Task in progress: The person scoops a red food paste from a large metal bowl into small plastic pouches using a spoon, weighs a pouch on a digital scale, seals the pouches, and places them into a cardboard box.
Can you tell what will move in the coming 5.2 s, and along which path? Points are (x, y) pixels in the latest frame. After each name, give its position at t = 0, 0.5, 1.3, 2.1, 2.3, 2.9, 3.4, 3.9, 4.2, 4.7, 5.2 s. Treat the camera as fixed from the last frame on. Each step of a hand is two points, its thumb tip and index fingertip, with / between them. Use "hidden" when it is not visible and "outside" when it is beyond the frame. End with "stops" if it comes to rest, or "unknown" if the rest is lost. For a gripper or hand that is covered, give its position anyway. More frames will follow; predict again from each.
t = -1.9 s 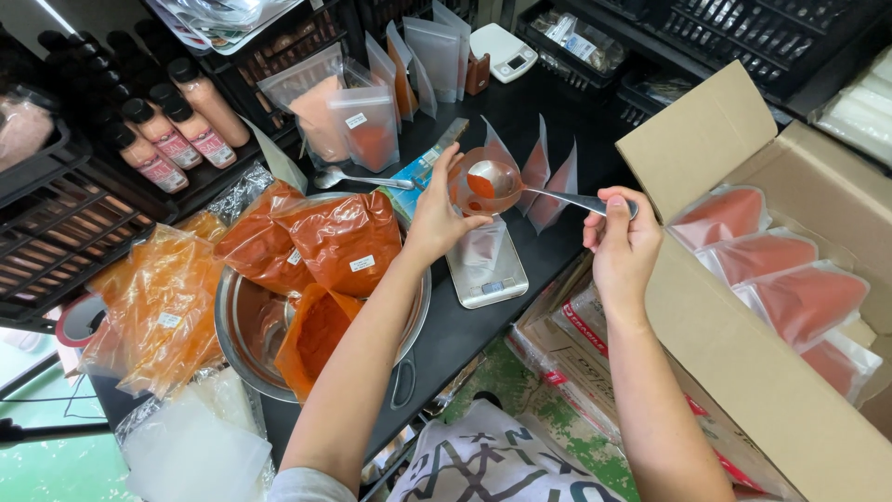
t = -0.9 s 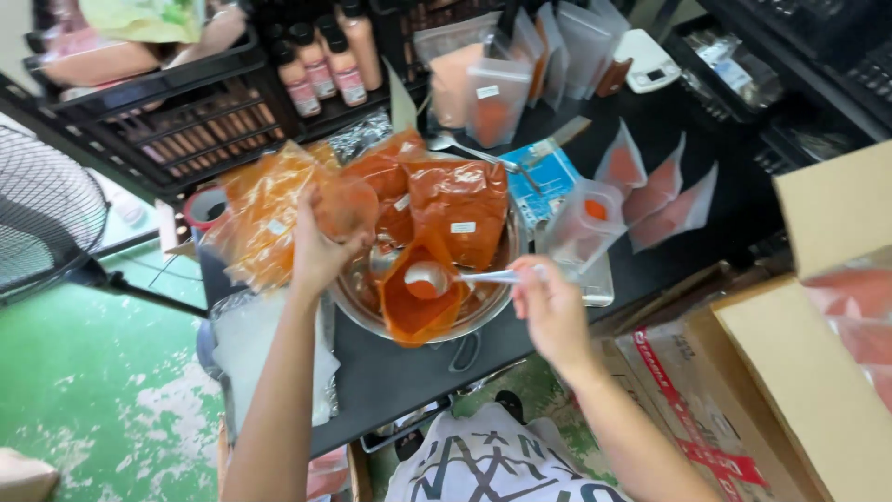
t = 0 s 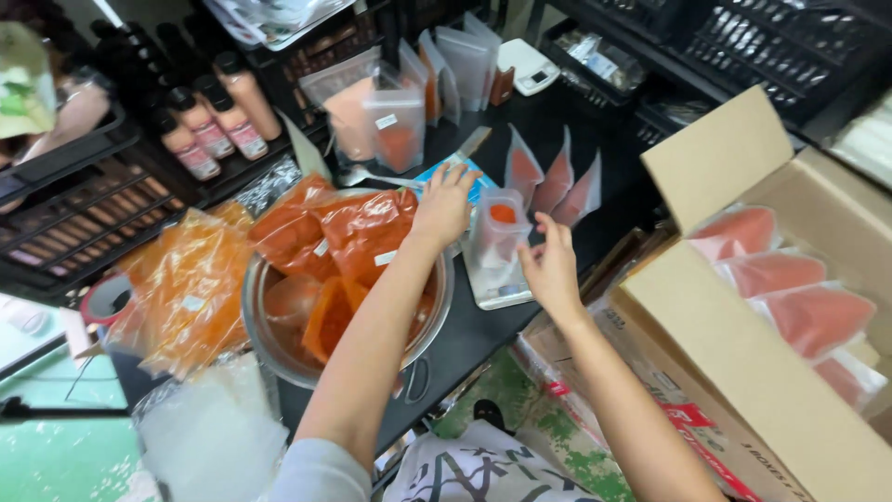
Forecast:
zip pouch of red paste: (499, 234) (507, 258) (480, 321) (504, 265) (512, 233) (511, 230) (498, 241) (513, 244) (525, 235) (519, 249) (531, 248)
left hand: (468, 208)/(480, 174) (475, 235)/(471, 232) (452, 306)/(446, 303) (472, 245)/(465, 234) (479, 217)/(475, 213) (447, 224)/(463, 200) (475, 233)/(471, 219) (508, 205)/(510, 203) (517, 196)/(520, 193) (501, 204)/(500, 201) (496, 195)/(500, 204)
right hand: (524, 248)/(538, 218) (535, 256)/(535, 255) (518, 312)/(517, 312) (548, 249)/(545, 246) (548, 224)/(544, 220) (552, 197)/(553, 171) (484, 226)/(478, 208) (507, 196)/(508, 199) (532, 194)/(531, 198) (555, 227)/(557, 230) (569, 242)/(566, 252)

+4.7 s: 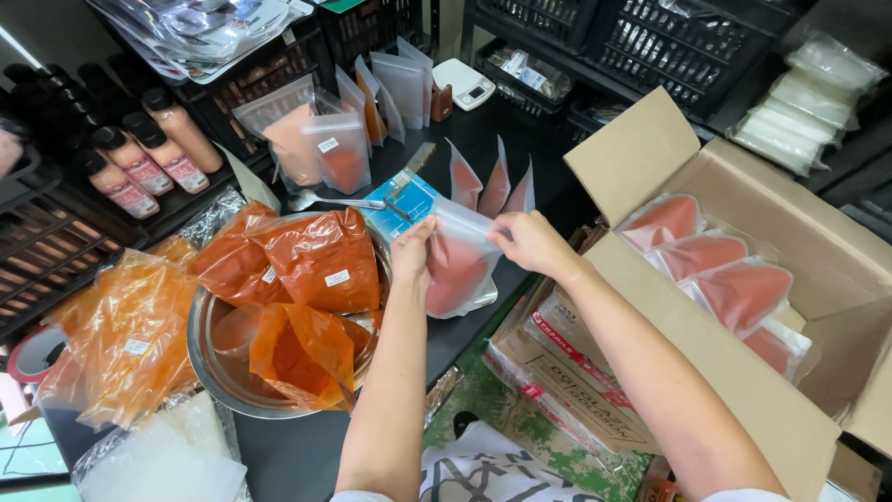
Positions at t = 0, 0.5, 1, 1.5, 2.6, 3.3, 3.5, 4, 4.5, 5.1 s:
zip pouch of red paste: (457, 259) (471, 256) (530, 234) (544, 191) (845, 239) (706, 269) (736, 284) (676, 248) (735, 251) (747, 288)
bunch of three filled pouches: (493, 184) (493, 184) (494, 154) (491, 177) (862, 215) (691, 255) (703, 253) (663, 255) (692, 244) (690, 240)
left hand: (437, 218)/(436, 215) (436, 210)/(442, 218) (532, 184)/(480, 157) (483, 181)/(486, 184) (821, 191)/(823, 196) (709, 200)/(678, 217) (717, 232)/(696, 248) (639, 251)/(636, 258) (670, 246)/(679, 249) (677, 316)/(683, 291)
right hand: (488, 235)/(491, 238) (502, 248)/(500, 258) (548, 240)/(551, 259) (561, 216)/(548, 232) (828, 291)/(838, 241) (699, 266)/(689, 273) (719, 283)/(712, 288) (682, 302)/(687, 295) (794, 248)/(772, 263) (717, 312)/(741, 304)

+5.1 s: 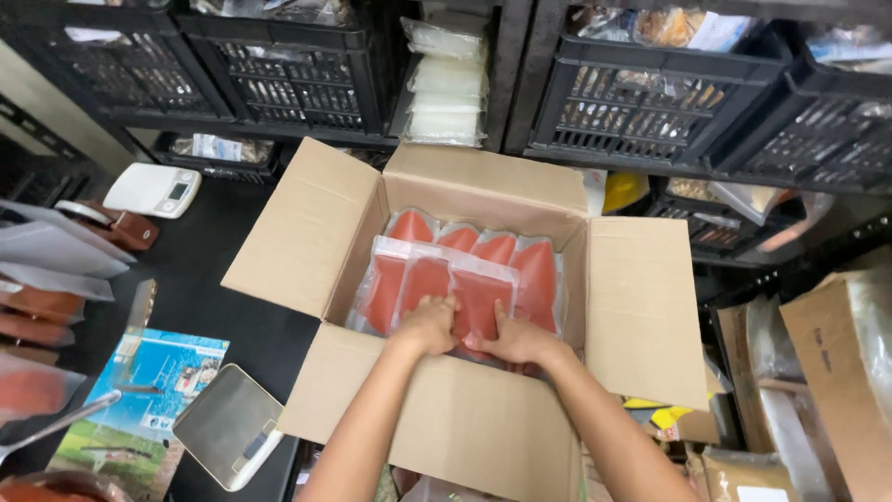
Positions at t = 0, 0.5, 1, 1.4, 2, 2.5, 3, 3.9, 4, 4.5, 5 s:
zip pouch of red paste: (481, 304) (476, 340) hidden hidden hidden hidden hidden hidden hidden hidden hidden
bunch of three filled pouches: (411, 289) (406, 330) hidden hidden hidden hidden hidden hidden hidden hidden hidden
left hand: (458, 343)/(457, 310) (317, 422)/(326, 414) outside outside outside outside outside outside outside outside outside
right hand: (465, 346)/(494, 308) (314, 428)/(272, 409) outside outside outside outside outside outside outside outside outside

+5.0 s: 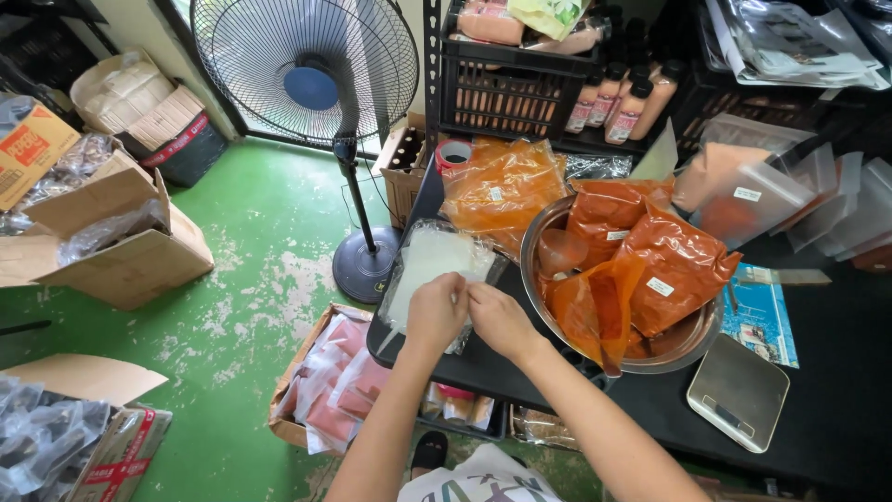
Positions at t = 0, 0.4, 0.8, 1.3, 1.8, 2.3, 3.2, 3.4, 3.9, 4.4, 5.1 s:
translucent plastic funnel: (560, 252) (560, 252) (560, 252) (560, 252) (560, 252) (560, 252) (560, 252) (560, 252) (559, 247) (571, 227) (529, 297)
empty clear zip pouch: (457, 310) (446, 295) (472, 295) (471, 301) (469, 309) (461, 319) (453, 334) (456, 340) (438, 344) (496, 332) (521, 344)
left hand: (462, 292)/(459, 294) (455, 271)/(451, 269) (404, 297)/(404, 290) (416, 302)/(425, 305) (392, 300)/(415, 302) (390, 314)/(413, 312) (374, 325)/(389, 333) (386, 323)/(377, 328) (455, 341)/(454, 317) (524, 340)/(474, 287) (547, 344)/(501, 288)
right hand: (466, 302)/(465, 302) (475, 311)/(463, 283) (507, 308)/(504, 284) (508, 316)/(501, 289) (508, 322)/(500, 294) (498, 333)/(490, 306) (497, 344)/(483, 317) (497, 349)/(485, 326) (527, 275)/(528, 268) (556, 264)/(557, 253) (593, 372)/(605, 360)

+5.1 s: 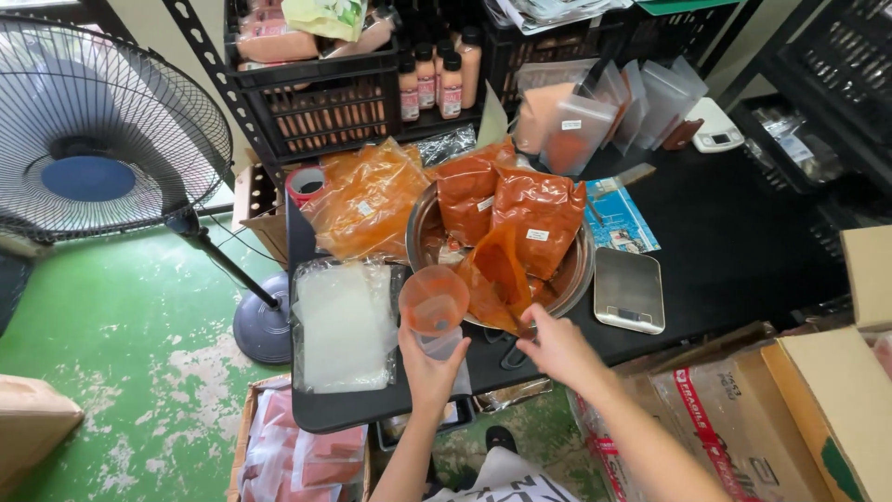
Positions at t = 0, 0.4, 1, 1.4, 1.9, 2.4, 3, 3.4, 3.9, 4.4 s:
metal spoon: (516, 310) (512, 277) (504, 293) (506, 286) (525, 285) (551, 280) (500, 271) (494, 272) (501, 279) (517, 273)
translucent plastic funnel: (433, 300) (440, 304) (440, 303) (445, 306) (442, 306) (456, 311) (448, 312) stops
left hand: (467, 338)/(404, 305) (467, 342)/(409, 309) (466, 343)/(408, 310) (469, 346)/(411, 312) (465, 346)/(405, 315) (477, 348)/(420, 316) (471, 349)/(412, 320) (469, 348)/(410, 318) (470, 349)/(411, 318) (466, 353)/(405, 323)
right hand: (516, 342)/(522, 325) (523, 282)/(523, 275) (525, 288)/(513, 290) (514, 296)/(508, 288) (569, 288)/(555, 284) (600, 283)/(585, 278) (515, 262)/(509, 267) (511, 254)/(506, 261) (515, 264)/(514, 273) (541, 265)/(536, 269)

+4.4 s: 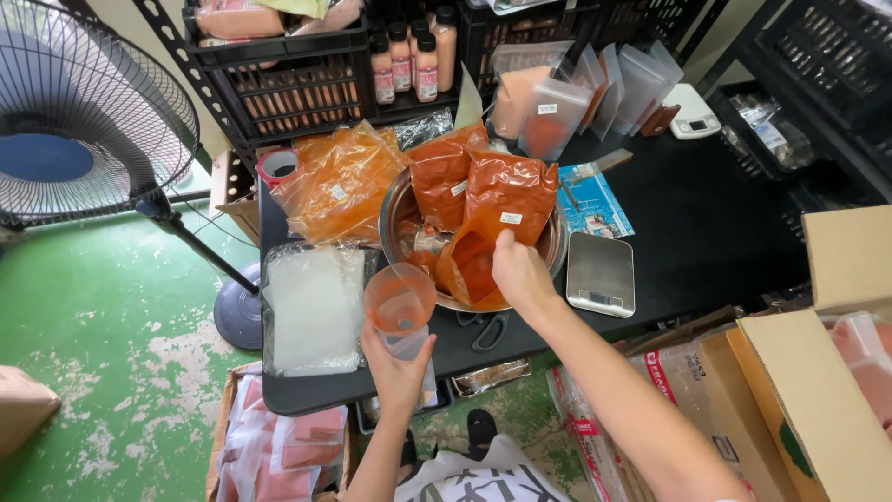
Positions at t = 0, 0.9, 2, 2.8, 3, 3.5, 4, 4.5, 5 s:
metal spoon: (485, 257) (490, 248) (491, 271) (467, 283) (457, 269) (463, 282) (468, 284) (473, 286) (477, 288)
right hand: (508, 249)/(503, 253) (495, 239)/(502, 239) (507, 269)/(512, 284) (476, 289)/(481, 288) (472, 273)/(478, 284) (484, 278)/(481, 278) (495, 267)/(497, 267) (499, 265)/(500, 269) (494, 290)/(494, 286)

